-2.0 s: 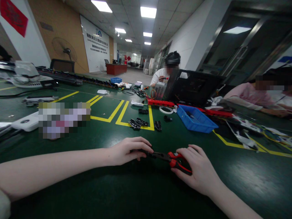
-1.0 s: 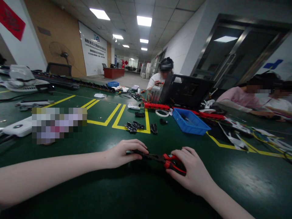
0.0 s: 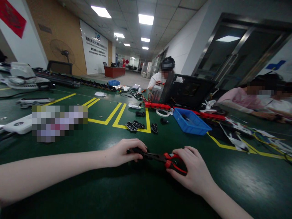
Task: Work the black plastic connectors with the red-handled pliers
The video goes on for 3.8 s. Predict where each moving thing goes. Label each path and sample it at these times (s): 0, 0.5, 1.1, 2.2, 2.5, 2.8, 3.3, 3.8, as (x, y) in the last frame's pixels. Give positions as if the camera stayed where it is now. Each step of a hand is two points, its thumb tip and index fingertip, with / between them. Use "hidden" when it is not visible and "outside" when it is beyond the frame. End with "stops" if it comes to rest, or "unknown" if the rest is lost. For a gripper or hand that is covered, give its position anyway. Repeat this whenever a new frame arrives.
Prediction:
left hand: (142, 158)/(146, 153) (142, 158)/(145, 153) (142, 158)/(144, 157) (140, 162)/(143, 158) stops
right hand: (168, 167)/(171, 155) (168, 167)/(172, 154) (169, 166)/(172, 154) (170, 168)/(170, 154) (171, 168)/(170, 155) (173, 166)/(167, 147) (173, 168)/(169, 154) (174, 167)/(167, 153)

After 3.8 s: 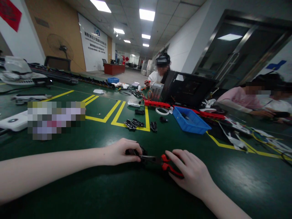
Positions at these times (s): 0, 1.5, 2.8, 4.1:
left hand: (140, 161)/(142, 158) (141, 156)/(144, 155) (138, 162)/(146, 151) (137, 164)/(144, 160)

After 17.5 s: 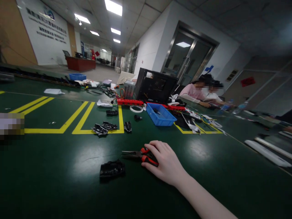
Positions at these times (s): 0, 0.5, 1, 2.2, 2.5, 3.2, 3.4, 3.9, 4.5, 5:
red-handled pliers: (142, 155) (145, 152) (147, 153) (142, 167) stops
right hand: (144, 163)/(145, 146) (147, 158)/(147, 143) (148, 158)/(145, 144) (142, 174)/(142, 156) (141, 175)/(141, 158) (143, 174)/(143, 159) (142, 175)/(141, 158) (144, 173)/(144, 158) stops

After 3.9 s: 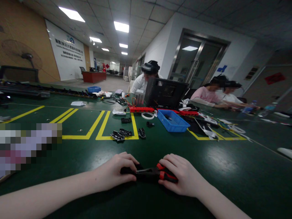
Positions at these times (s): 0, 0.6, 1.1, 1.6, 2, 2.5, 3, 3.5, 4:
left hand: (135, 178)/(136, 175) (134, 179)/(137, 174) (134, 176)/(138, 173) (135, 184)/(141, 163) (137, 181)/(141, 163) (135, 182)/(142, 167) (136, 181)/(142, 162) (135, 178)/(135, 170) (134, 178)/(134, 173)

